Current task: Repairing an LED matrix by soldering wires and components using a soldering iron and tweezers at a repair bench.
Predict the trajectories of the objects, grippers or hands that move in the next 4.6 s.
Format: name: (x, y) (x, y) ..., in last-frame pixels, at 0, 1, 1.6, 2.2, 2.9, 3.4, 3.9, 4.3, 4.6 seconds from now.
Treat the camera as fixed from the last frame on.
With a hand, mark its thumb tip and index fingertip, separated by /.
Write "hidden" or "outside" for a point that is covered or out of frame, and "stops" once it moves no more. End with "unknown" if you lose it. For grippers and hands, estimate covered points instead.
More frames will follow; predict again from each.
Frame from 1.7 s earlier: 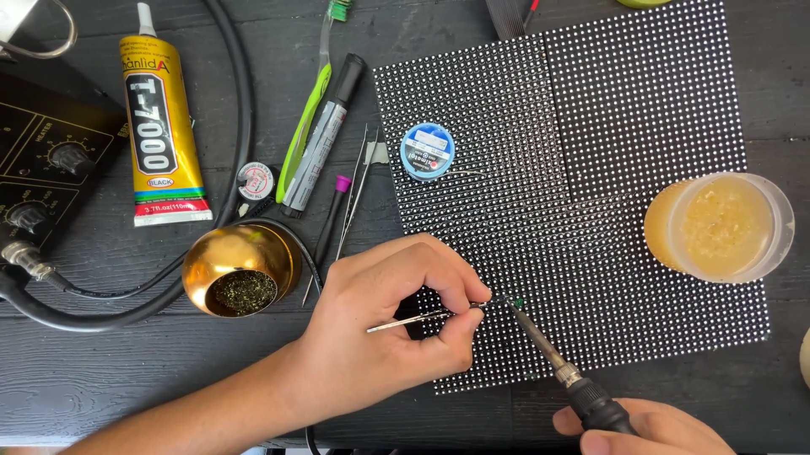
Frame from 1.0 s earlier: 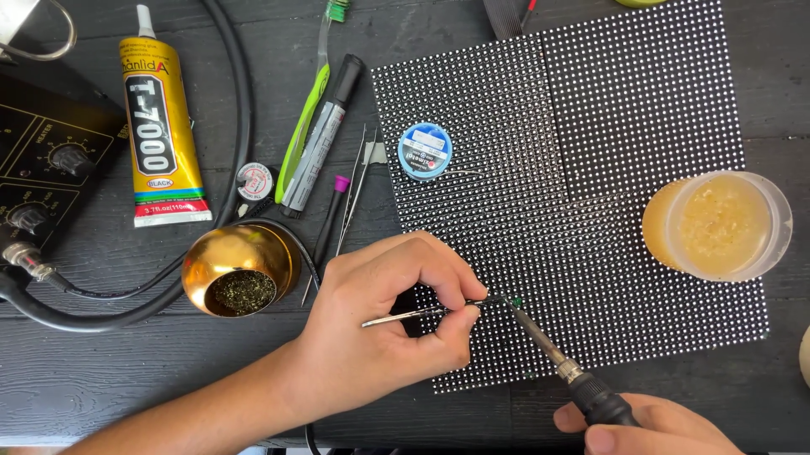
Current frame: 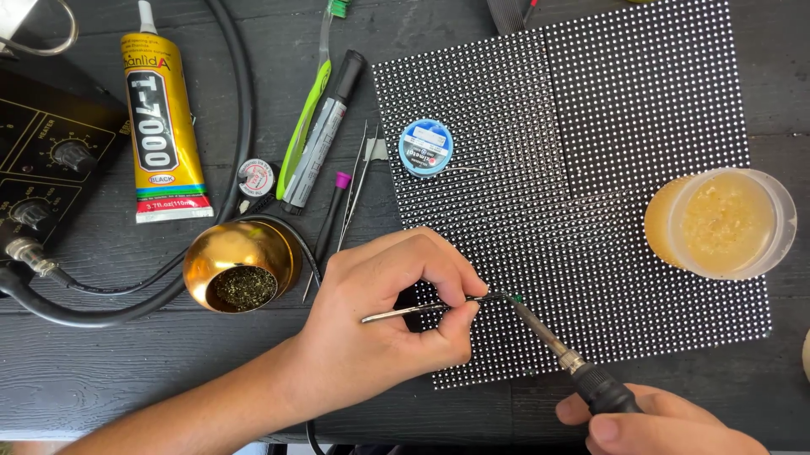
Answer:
soldering iron with black handle: (596, 385) (593, 390) (594, 390) (593, 391) (589, 392) (634, 400) (639, 396) (642, 394) (651, 407)
black curved-tip tweezers: (428, 306) (427, 307) (428, 307) (427, 308) (426, 306) (422, 289) (470, 368) (486, 373) (478, 361)
left hand: (472, 306)/(448, 307) (472, 306)/(448, 307) (471, 309)/(448, 310) (468, 311)/(444, 312) (470, 307)/(444, 311) (462, 305)/(434, 296) (487, 415)/(487, 370) (538, 414)/(500, 386) (540, 412)/(511, 387)
right hand: (536, 428)/(506, 410) (542, 415)/(506, 393) (568, 399)/(528, 380) (576, 397)/(528, 375) (576, 406)/(517, 376) (639, 417)/(560, 379) unknown

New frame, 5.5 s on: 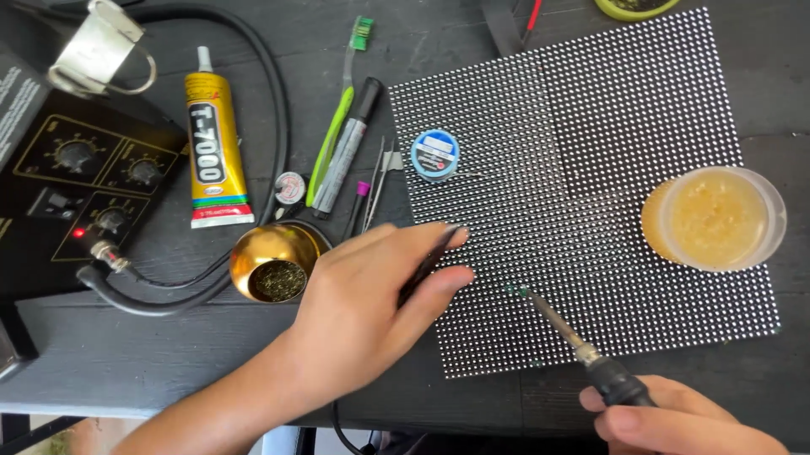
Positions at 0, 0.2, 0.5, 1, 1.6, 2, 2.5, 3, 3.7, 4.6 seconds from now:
soldering iron with black handle: (611, 379) (621, 378) (641, 387) (703, 412) (694, 395) outside outside outside (639, 404) (646, 381)
black curved-tip tweezers: (428, 265) (467, 252) (458, 252) (406, 259) stops
small blue solder wire spool: (434, 154) (434, 154) (434, 154) (421, 175) (420, 331) (234, 174) (266, 185) (324, 247) (410, 339) hidden
left hand: (461, 280)/(458, 243) (466, 278)/(470, 239) (460, 266)/(449, 238) (443, 226)/(434, 171) (419, 342)/(417, 361) (186, 204)/(177, 218) (214, 243)/(209, 240) (215, 251)/(213, 249) (401, 366)/(390, 366) (399, 335)/(370, 348)
right hand: (635, 438)/(591, 395) (651, 436)/(603, 395) outside/(723, 454) outside outside outside outside outside outside outside/(718, 434)

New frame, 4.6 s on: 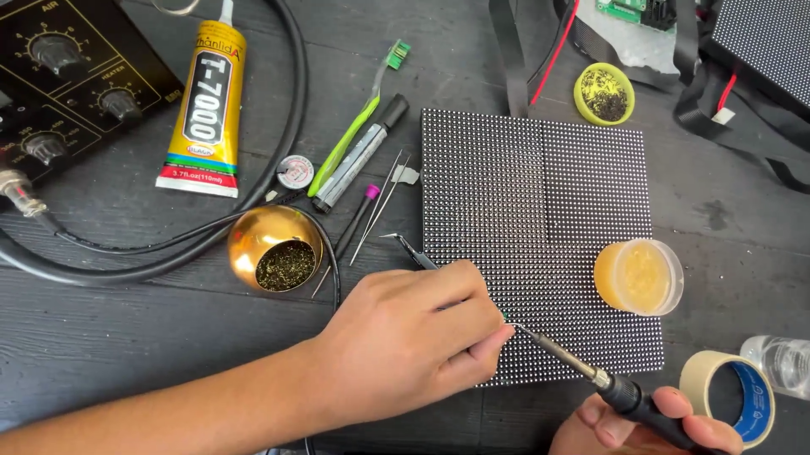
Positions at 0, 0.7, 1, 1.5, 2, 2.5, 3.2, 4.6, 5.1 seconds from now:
soldering iron with black handle: (625, 396) (626, 393) (626, 396) (583, 399) (567, 402) (563, 399) (558, 394) (574, 381) (576, 378)
black curved-tip tweezers: (425, 262) (425, 262) (425, 262) (416, 240) (408, 219) (423, 217) (496, 277) (482, 267) (479, 270)
small blue solder wire spool: hidden hidden (444, 233) (455, 208) stops
left hand: (506, 326)/(470, 337) (496, 310)/(467, 321) (481, 253)/(478, 215) (470, 240)/(487, 194) (383, 263)/(402, 257) (401, 259)/(409, 245) (517, 289)/(510, 271) (504, 266)/(510, 254) (498, 271)/(508, 258)
right hand: outside/(684, 434) outside/(685, 432) outside/(679, 452) (587, 443)/outside outside/(563, 440) (599, 454)/(561, 436) (590, 454)/(558, 431) (617, 435)/(574, 419) (628, 427)/(579, 418)

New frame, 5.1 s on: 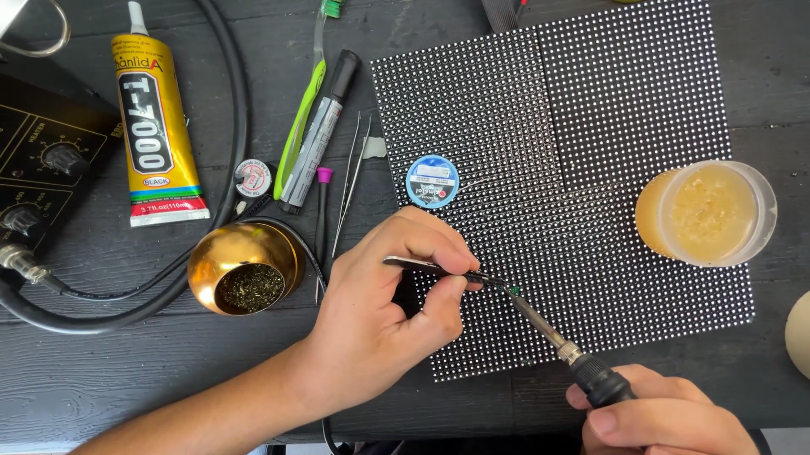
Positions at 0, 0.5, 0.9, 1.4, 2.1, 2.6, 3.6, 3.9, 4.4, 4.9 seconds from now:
soldering iron with black handle: (596, 378) (599, 376) (599, 371) (602, 369) (599, 370) (599, 371) (664, 384) (677, 343) (685, 395) (603, 395)
black curved-tip tweezers: (444, 272) (445, 270) (444, 270) (444, 269) (444, 268) (444, 269) (428, 292) (524, 383) (524, 403) (439, 303)
left hand: (456, 278)/(455, 267) (457, 277)/(459, 266) (459, 277)/(458, 265) (459, 274)/(459, 263) (457, 276)/(458, 263) (458, 278)/(459, 263) (470, 315)/(481, 300) (530, 363)/(543, 354) (544, 375)/(562, 339) (468, 309)/(471, 290)
right hand: (662, 446)/(602, 426) (673, 438)/(608, 426) (672, 438)/(623, 423) (647, 446)/(672, 434) (654, 450)/(660, 436) (668, 449)/(659, 444) (673, 436)/(689, 442) outside/(736, 441) outside outside/(590, 434)

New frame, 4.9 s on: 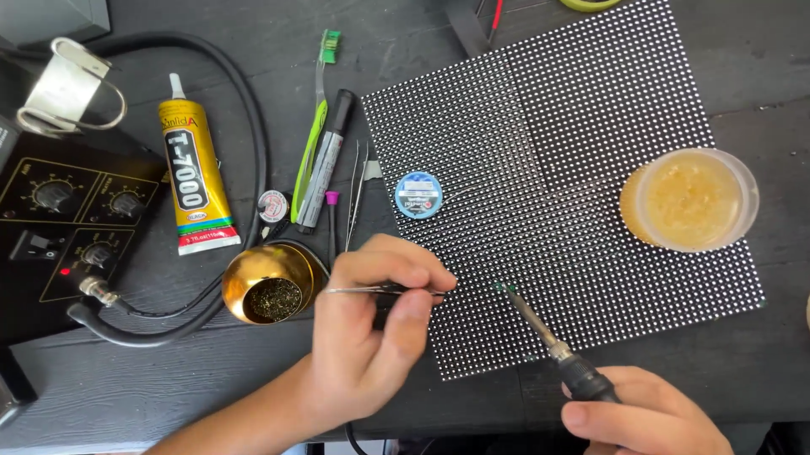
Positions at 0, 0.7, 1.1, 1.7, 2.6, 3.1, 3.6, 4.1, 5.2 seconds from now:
soldering iron with black handle: (583, 378) (575, 381) (587, 371) outside outside (614, 418) (594, 374) (590, 376) (581, 376)
black curved-tip tweezers: (390, 289) (399, 295) (404, 300) (122, 243) (164, 238) (285, 451) (359, 345) (365, 361) (384, 327)
round brass tip cleaner with metal wool: (272, 283) (272, 283) (272, 283) (272, 283) (272, 283) (265, 301) (291, 294) stops
left hand: (416, 294)/(414, 277) (434, 289)/(429, 271) (433, 291)/(436, 280) (150, 228)/(172, 234) (186, 246)/(205, 255) (349, 398)/(320, 377) (413, 325)/(405, 310) (411, 324)/(417, 323) (426, 308)/(422, 307)
right hand: (592, 446)/(572, 414) (581, 451)/(566, 408) (632, 452)/(600, 399) outside outside outside (621, 452)/(599, 417) (599, 453)/(575, 411) (582, 441)/(562, 411)

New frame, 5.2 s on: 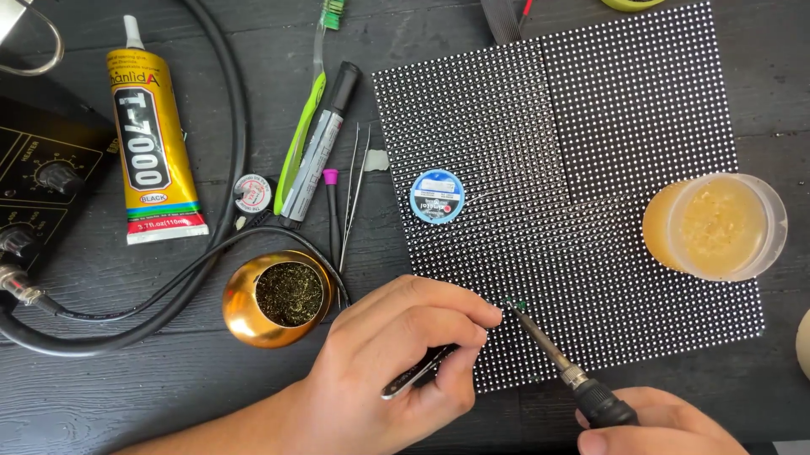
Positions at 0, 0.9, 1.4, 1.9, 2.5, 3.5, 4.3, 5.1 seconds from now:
soldering iron with black handle: (597, 401) (601, 396) (594, 399) (605, 395) (612, 384) (623, 377) (605, 390) (614, 383)
black curved-tip tweezers: (428, 364) (428, 325) (435, 329) (448, 328) (449, 325) stops
left hand: (478, 343)/(477, 343) (473, 326)/(469, 309) (475, 323)/(485, 317) (489, 321)/(499, 320) stops
right hand: outside/(579, 439) outside/(585, 428) outside/(581, 430) outside/(601, 435) outside/(672, 443) (704, 436)/(635, 405) outside/(621, 432) outside/(659, 426)

